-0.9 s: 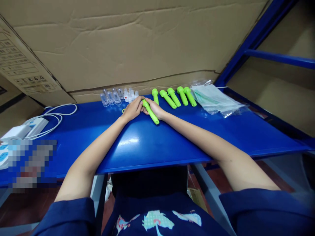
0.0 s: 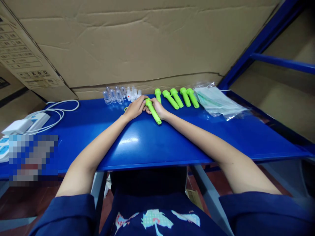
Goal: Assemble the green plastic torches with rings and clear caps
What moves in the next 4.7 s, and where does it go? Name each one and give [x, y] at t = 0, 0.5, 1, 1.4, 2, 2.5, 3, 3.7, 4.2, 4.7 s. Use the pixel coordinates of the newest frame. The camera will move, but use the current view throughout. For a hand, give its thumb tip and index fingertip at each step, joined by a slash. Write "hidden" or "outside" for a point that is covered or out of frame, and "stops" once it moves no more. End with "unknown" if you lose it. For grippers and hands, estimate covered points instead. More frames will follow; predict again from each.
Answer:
left hand: [145, 102]/[148, 99] [145, 101]/[148, 100] [146, 101]/[148, 99] [147, 101]/[147, 96] [147, 101]/[148, 99] [148, 101]/[150, 96] [106, 124]/[103, 114] [58, 135]/[55, 135] [47, 147]/[29, 141] [48, 153]/[39, 145]
right hand: [149, 99]/[144, 103] [148, 99]/[144, 102] [147, 98]/[144, 103] [146, 100]/[145, 103] [146, 99]/[144, 103] [147, 99]/[145, 103] [146, 101]/[144, 106] [144, 100]/[145, 105] stops

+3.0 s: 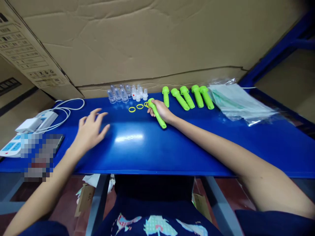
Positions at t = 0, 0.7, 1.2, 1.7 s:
left hand: [108, 125]/[107, 114] [63, 135]/[62, 134] [53, 146]/[39, 139] [55, 152]/[47, 143]

